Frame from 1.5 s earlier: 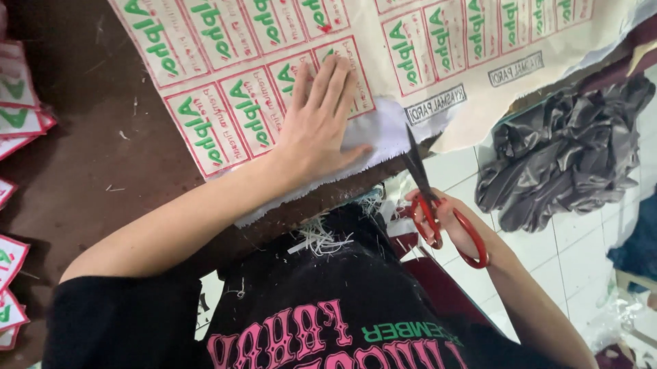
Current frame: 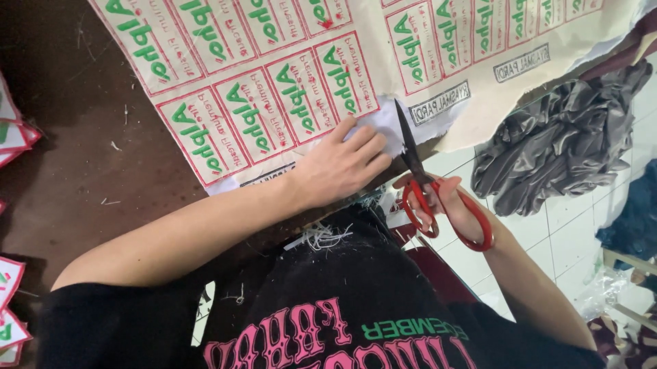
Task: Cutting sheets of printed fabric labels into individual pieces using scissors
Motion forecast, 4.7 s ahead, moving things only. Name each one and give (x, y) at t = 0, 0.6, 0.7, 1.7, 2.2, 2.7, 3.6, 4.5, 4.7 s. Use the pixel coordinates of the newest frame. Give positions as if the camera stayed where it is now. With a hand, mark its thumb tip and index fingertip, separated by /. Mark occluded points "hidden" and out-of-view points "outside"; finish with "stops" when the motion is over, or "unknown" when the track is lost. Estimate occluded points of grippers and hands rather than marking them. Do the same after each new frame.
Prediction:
red-handled scissors: (421, 179) (415, 171) (417, 165) (406, 140) (401, 124) (396, 111) (389, 99) (391, 84) (396, 84)
left hand: (384, 161)/(378, 157) (383, 165)/(378, 159) (382, 164)/(379, 159) (359, 162)/(351, 71) (353, 148)/(342, 69) (344, 99)/(309, 13) (343, 102)/(306, 10) (332, 116)/(326, 105) (342, 137)/(337, 119)
right hand: (461, 173)/(411, 205) (450, 159)/(419, 201) (447, 157)/(413, 198) (408, 103)/(382, 169) (417, 91)/(389, 156) (398, 87)/(386, 151) (396, 69)/(392, 146) (396, 43)/(385, 121) (404, 43)/(388, 112)

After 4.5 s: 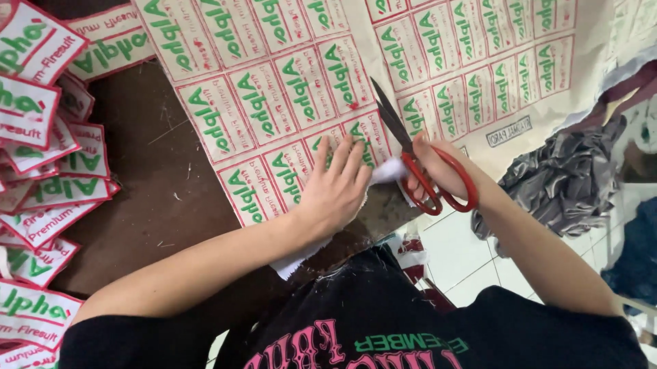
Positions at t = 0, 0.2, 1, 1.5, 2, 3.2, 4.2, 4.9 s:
red-handled scissors: (412, 156) (415, 155) (397, 127) (390, 120) (382, 104) (375, 87) (382, 75) (379, 75)
left hand: (362, 178)/(358, 169) (370, 195)/(366, 181) (360, 196)/(365, 189) (339, 116)/(304, 55) (337, 116)/(300, 56) (335, 117)/(299, 56) (334, 112)/(299, 57) (316, 52)/outside
right hand: (417, 127)/(405, 182) (423, 127)/(407, 176) (413, 88)/(374, 140) (401, 93)/(394, 148) (391, 75)/(386, 132) (368, 60)/(365, 112) (395, 49)/(363, 110) (390, 61)/(367, 114)

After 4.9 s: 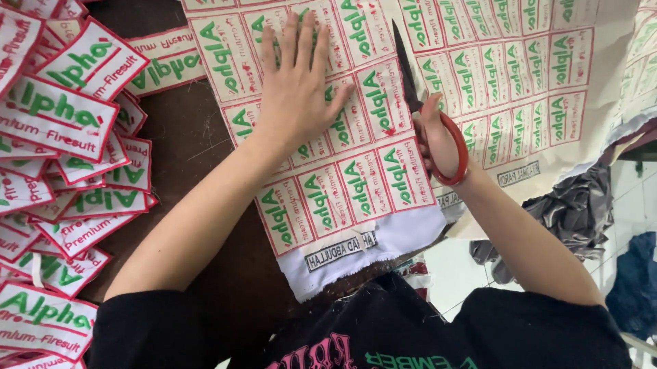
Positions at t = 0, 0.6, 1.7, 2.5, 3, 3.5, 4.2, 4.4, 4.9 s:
red-handled scissors: (418, 111) (414, 94) (407, 74) (403, 57) (404, 46) (401, 30) (398, 15) (398, 5) outside
right hand: (432, 100)/(401, 145) (435, 74)/(408, 139) (419, 51)/(400, 112) (415, 17)/(370, 84) (416, 2)/(361, 61) outside/(394, 60) outside/(396, 52) outside/(387, 46) outside/(356, 27)

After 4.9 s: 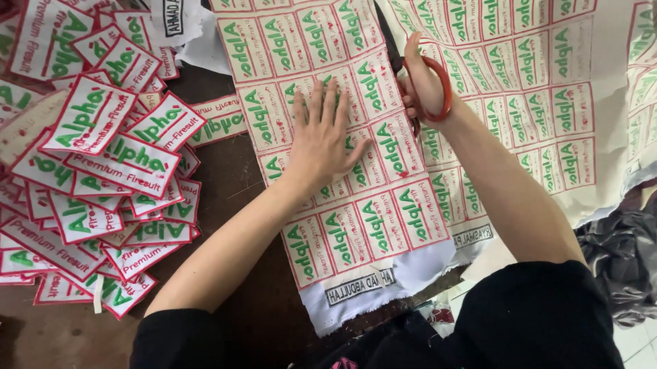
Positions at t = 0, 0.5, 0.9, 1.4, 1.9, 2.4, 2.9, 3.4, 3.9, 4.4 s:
red-handled scissors: (402, 67) (404, 67) (401, 58) (397, 44) (395, 25) outside outside outside outside outside
right hand: (415, 33)/(372, 90) (407, 33)/(374, 90) (407, 19)/(349, 62) (410, 8)/(388, 30) outside/(391, 45) outside/(381, 24) outside/(379, 5) outside outside outside

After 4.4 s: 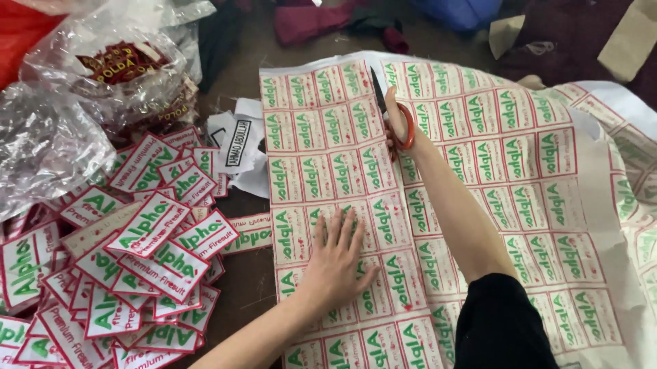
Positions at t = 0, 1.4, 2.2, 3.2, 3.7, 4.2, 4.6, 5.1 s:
red-handled scissors: (386, 113) (383, 110) (376, 94) (378, 73) (458, 197) (460, 218) (462, 223) (466, 225)
narrow sheet of Alpha labels: (339, 213) (339, 213) (339, 213) (339, 213) (339, 213) (339, 213) (363, 233) hidden
left hand: (382, 267)/(364, 219) (383, 265)/(364, 217) (382, 265)/(361, 218) (381, 263)/(361, 216) (378, 266)/(363, 224) (315, 254)/(268, 258) (341, 246)/(336, 231) unknown
right hand: (393, 84)/(389, 129) (385, 77)/(383, 121) (373, 69)/(372, 106) (392, 40)/(378, 77) (447, 201)/(460, 210) (455, 228)/(475, 231) (460, 232)/(478, 234) (462, 231)/(480, 234)

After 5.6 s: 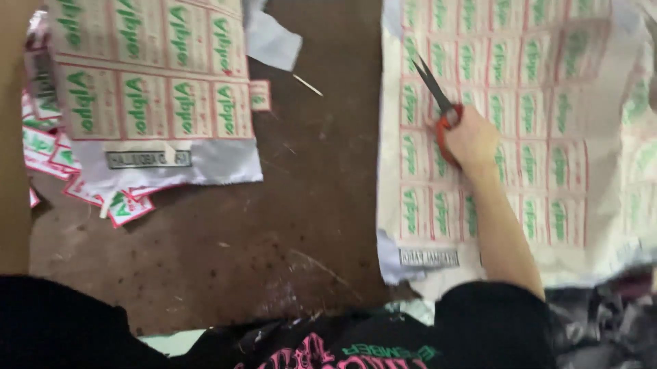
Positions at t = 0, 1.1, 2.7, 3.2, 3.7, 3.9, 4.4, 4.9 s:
red-handled scissors: (448, 113) outside outside (529, 252) (528, 248) (539, 291) (517, 345) (502, 310)
wide sheet of Alpha labels: (539, 128) (452, 163) (438, 145) (493, 162) stops
right hand: (440, 120)/(457, 122) (653, 264)/outside outside/(654, 199) (512, 258)/(547, 272) (517, 254)/(525, 244) (526, 296)/(532, 288) (528, 347)/(500, 367) (519, 312)/(490, 339)

